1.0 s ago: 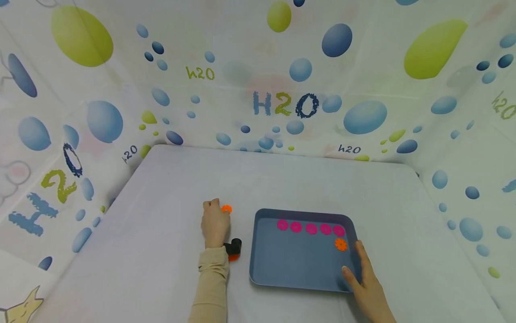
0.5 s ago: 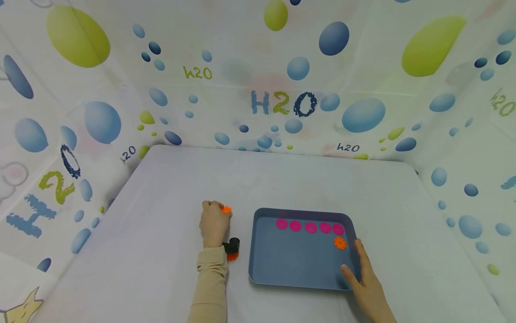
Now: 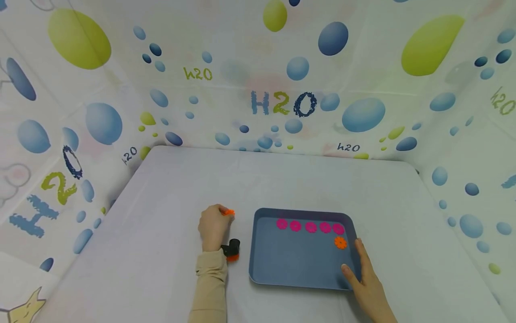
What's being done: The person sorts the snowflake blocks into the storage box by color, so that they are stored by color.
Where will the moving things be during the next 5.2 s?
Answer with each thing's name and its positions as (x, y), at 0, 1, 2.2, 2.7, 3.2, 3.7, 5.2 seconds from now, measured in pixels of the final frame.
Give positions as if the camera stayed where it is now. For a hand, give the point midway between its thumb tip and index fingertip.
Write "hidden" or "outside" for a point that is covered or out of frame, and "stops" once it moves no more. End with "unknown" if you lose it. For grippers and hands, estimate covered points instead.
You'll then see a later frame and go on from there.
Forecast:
orange snowflake block: (229, 213) (300, 221) (326, 240) stops
left hand: (224, 215) (293, 216) (316, 234) (313, 223) (278, 203) (231, 206) (205, 231)

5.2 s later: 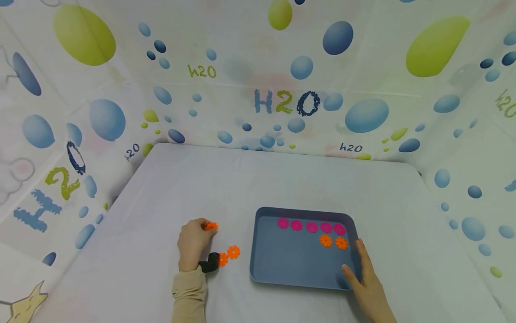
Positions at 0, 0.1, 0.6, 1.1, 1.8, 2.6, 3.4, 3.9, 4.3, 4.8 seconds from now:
orange snowflake block: (211, 226) (211, 226) (227, 210) (266, 206) (307, 228) (311, 238) stops
left hand: (207, 229) (207, 228) (223, 210) (260, 202) (299, 225) (301, 234) (292, 225) (262, 211) (245, 219) (233, 240)

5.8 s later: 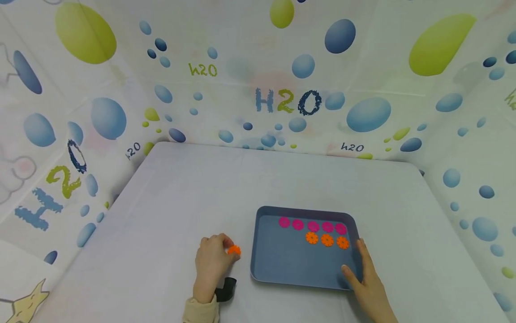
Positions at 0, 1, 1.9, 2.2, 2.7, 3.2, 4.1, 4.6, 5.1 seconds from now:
orange snowflake block: (235, 250) (255, 221) (296, 232) (296, 234) stops
left hand: (230, 253) (247, 217) (287, 229) (287, 233) (285, 232) (284, 223) (237, 222) (220, 244) (216, 256)

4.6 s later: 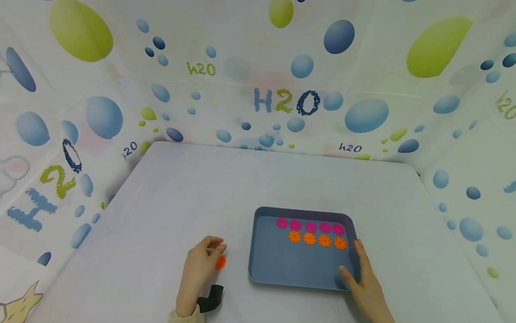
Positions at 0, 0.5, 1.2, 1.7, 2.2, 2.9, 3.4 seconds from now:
orange snowflake block: (219, 262) (218, 261) (217, 253) (230, 233) (262, 217) (280, 233) (280, 233)
left hand: (218, 244) (215, 256) (218, 255) (226, 230) (254, 212) (274, 227) (273, 224)

